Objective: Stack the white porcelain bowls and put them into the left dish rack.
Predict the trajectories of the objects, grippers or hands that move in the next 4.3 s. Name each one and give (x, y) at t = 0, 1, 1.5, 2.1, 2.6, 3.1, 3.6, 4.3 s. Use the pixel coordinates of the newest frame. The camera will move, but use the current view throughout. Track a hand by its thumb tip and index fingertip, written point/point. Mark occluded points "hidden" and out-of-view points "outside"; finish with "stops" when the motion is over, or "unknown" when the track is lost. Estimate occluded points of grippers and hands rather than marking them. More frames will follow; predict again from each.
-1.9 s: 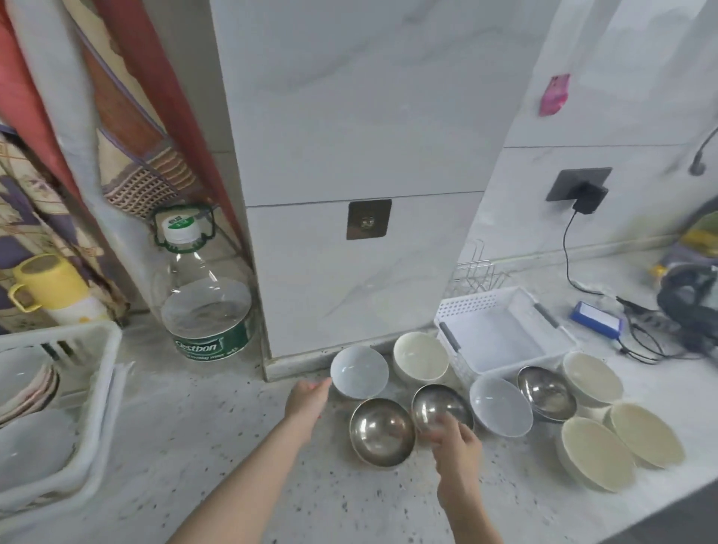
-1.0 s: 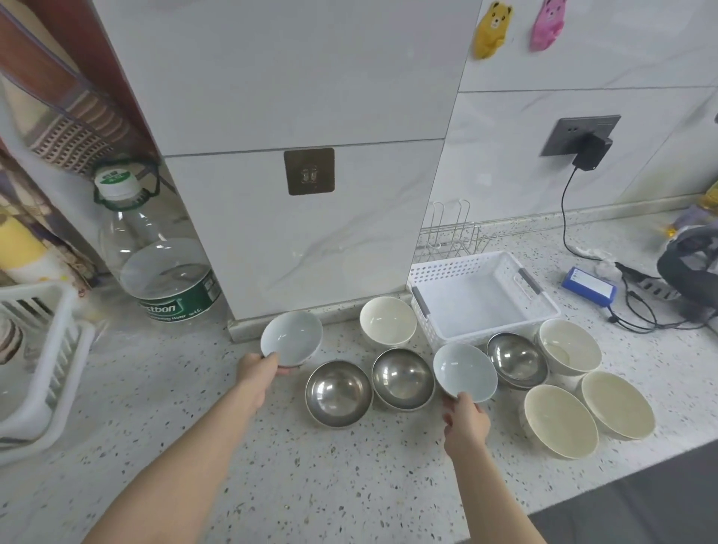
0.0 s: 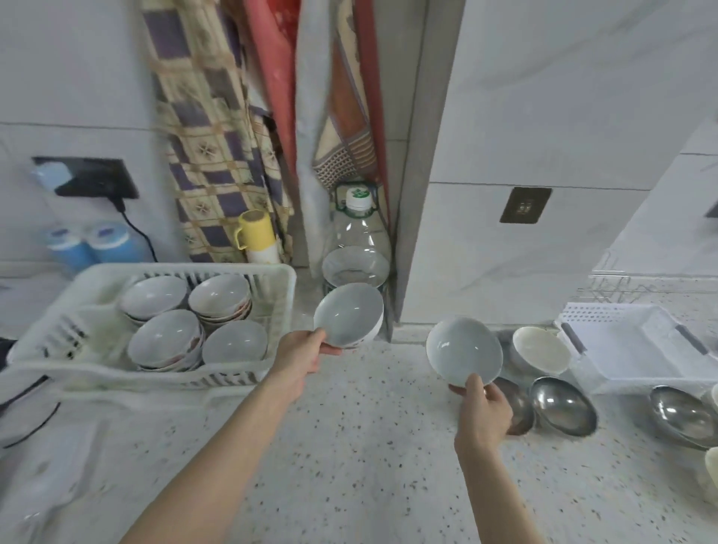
pale blue-white porcelain bowl: (349, 315) (170, 305) (177, 303) (177, 306) (194, 305) (233, 326) (235, 335) (233, 337)
pale blue-white porcelain bowl: (463, 351) (243, 323) (235, 334) (232, 341) (230, 343) hidden hidden hidden
left hand: (321, 334)/(331, 337) (148, 333)/(161, 335) (156, 328)/(165, 327) (158, 335)/(164, 330) (164, 325)/(173, 322) (198, 329)/(178, 342) (201, 330)/(195, 334) (219, 348)/(212, 334)
right hand: (471, 382)/(460, 383) (260, 325)/(273, 312) (257, 329)/(263, 327) (262, 336)/(262, 343) (264, 323)/(266, 327) (259, 332)/(262, 317) (260, 334)/(264, 327) (262, 337)/(265, 332)

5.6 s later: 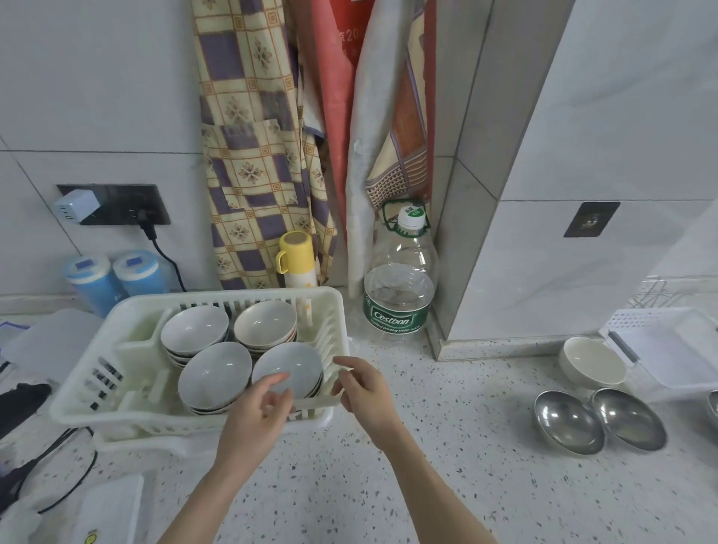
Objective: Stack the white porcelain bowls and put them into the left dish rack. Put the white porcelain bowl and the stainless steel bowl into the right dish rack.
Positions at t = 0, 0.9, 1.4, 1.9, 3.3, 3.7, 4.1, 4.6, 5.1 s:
cream ribbed porcelain bowl: hidden outside outside outside outside (692, 352) (653, 332) (648, 325) (655, 332)
cream ribbed porcelain bowl: hidden outside outside outside outside (697, 333) (656, 335) (649, 340) (658, 331)
left hand: (292, 391)/(293, 374) (582, 479)/(585, 480) (707, 541)/(706, 543) outside outside (689, 370)/(683, 370) (649, 350)/(644, 347) (638, 339)/(638, 337) (644, 342)/(638, 336)
right hand: (343, 373)/(332, 359) (635, 438)/(619, 426) outside outside outside outside (679, 346)/(677, 350) (665, 346)/(658, 346) (666, 336)/(653, 332)

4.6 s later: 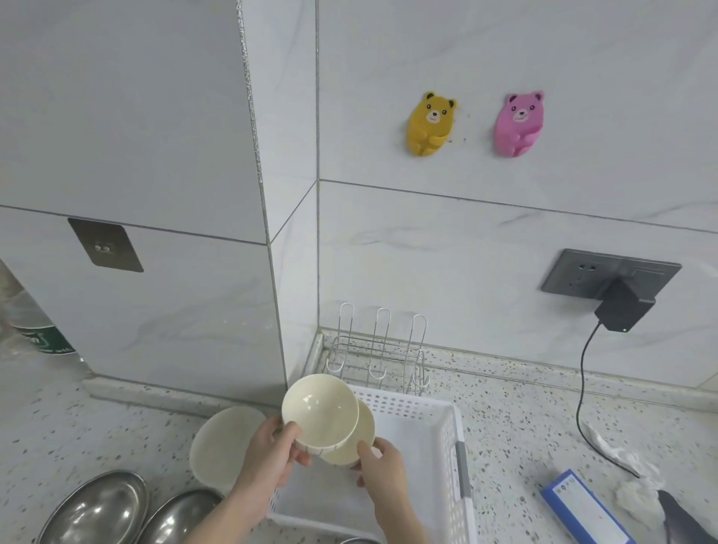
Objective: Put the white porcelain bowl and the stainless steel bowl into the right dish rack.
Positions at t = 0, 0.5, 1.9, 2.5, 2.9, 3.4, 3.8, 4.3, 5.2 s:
cream ribbed porcelain bowl: (320, 413) (329, 425) (337, 424) (331, 421) stops
cream ribbed porcelain bowl: (351, 434) (368, 425) hidden hidden hidden hidden hidden hidden hidden
white porcelain bowl: (226, 449) (226, 449) (226, 449) (226, 449) (226, 449) (226, 449) (226, 449) (232, 445) (296, 485)
left hand: (293, 430)/(301, 426) (302, 435)/(309, 424) (313, 440)/(307, 408) (306, 442)/(303, 401) (308, 443)/(301, 397) (294, 432)/(293, 409) (196, 436)/(186, 429) (194, 466)/(197, 472) (251, 503)/(265, 509)
right hand: (361, 448)/(357, 446) (366, 434)/(368, 424) (364, 438)/(365, 422) (364, 428)/(354, 432) (365, 430)/(342, 434) (374, 449)/(367, 443) (457, 531)/(457, 514) outside outside

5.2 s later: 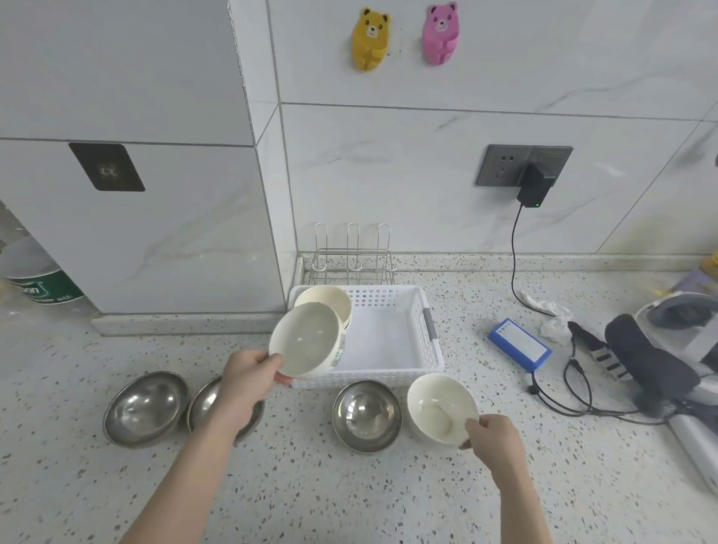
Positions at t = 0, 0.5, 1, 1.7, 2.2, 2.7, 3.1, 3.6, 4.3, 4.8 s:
white porcelain bowl: (307, 340) (376, 336) (390, 318) (381, 320) (372, 313) (372, 313) hidden hidden hidden hidden
white porcelain bowl: (442, 411) (492, 356) (468, 327) (419, 298) (400, 300) (396, 304) (391, 307) stops
left hand: (274, 361)/(286, 363) (345, 347)/(355, 351) (367, 338)/(371, 343) (367, 337)/(368, 343) (378, 339)/(381, 339) (376, 350)/(374, 331) (380, 332)/(381, 333) (379, 327)/(379, 328) (371, 337)/(376, 337) (361, 338)/(368, 331)
right hand: (474, 432)/(471, 442) (519, 389)/(500, 392) (490, 354)/(472, 364) (441, 319)/(428, 329) (428, 317)/(414, 330) (425, 316)/(413, 333) (423, 314)/(416, 333) (414, 308)/(410, 338) (412, 308)/(409, 336) (421, 319)/(418, 312)

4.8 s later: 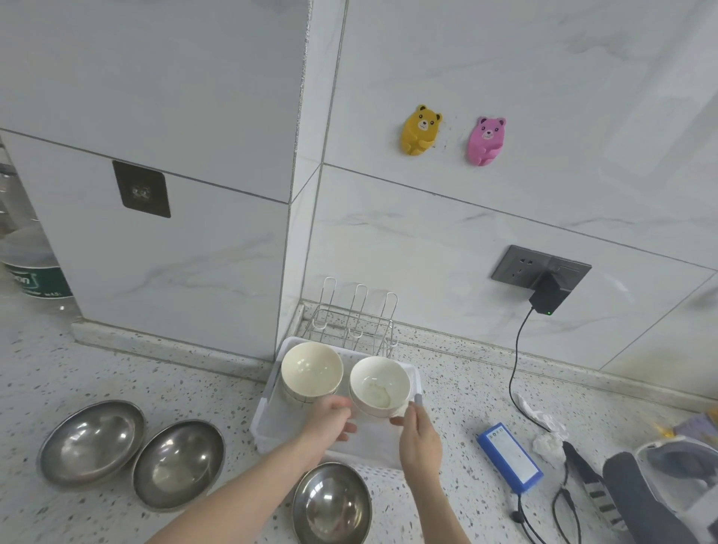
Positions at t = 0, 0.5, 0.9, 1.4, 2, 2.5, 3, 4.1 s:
stainless steel bowl: (92, 443) (92, 443) (92, 443) (92, 442) (107, 422) (211, 402) (265, 418) (298, 419)
stainless steel bowl: (178, 464) (178, 464) (178, 464) (175, 462) (192, 447) (332, 414) (386, 441) (372, 442)
left hand: (344, 413)/(353, 406) (215, 466)/(228, 465) (93, 488)/(105, 518) (61, 471)/(61, 476) (73, 459)/(85, 461) (181, 425)/(189, 417) (241, 426)/(245, 441) (267, 412)/(266, 425)
right hand: (412, 407)/(410, 397) (356, 439)/(339, 438) (225, 494)/(217, 498) (173, 501)/(200, 486) (199, 491)/(204, 473) (351, 450)/(382, 416) (430, 419)/(426, 443) (401, 406)/(402, 398)

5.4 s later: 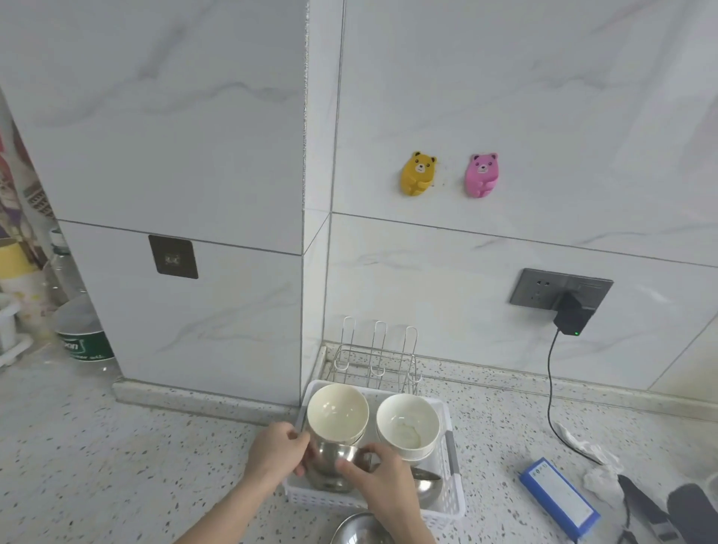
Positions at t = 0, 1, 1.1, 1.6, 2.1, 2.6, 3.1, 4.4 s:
stainless steel bowl: (359, 532) (359, 532) (359, 532) outside (359, 510) (338, 439) (343, 426) (334, 450)
left hand: (304, 434)/(308, 456) (304, 463)/(302, 479) (310, 493)/(307, 517) outside/(337, 540) (330, 505)/(334, 521) (311, 405)/(312, 441) (310, 398)/(315, 430) (294, 437)/(299, 433)
right hand: (336, 460)/(354, 456) (367, 487)/(380, 460) (401, 516)/(407, 495) outside (387, 530)/(398, 481) (363, 422)/(368, 429) (366, 394)/(371, 426) (358, 440)/(377, 418)

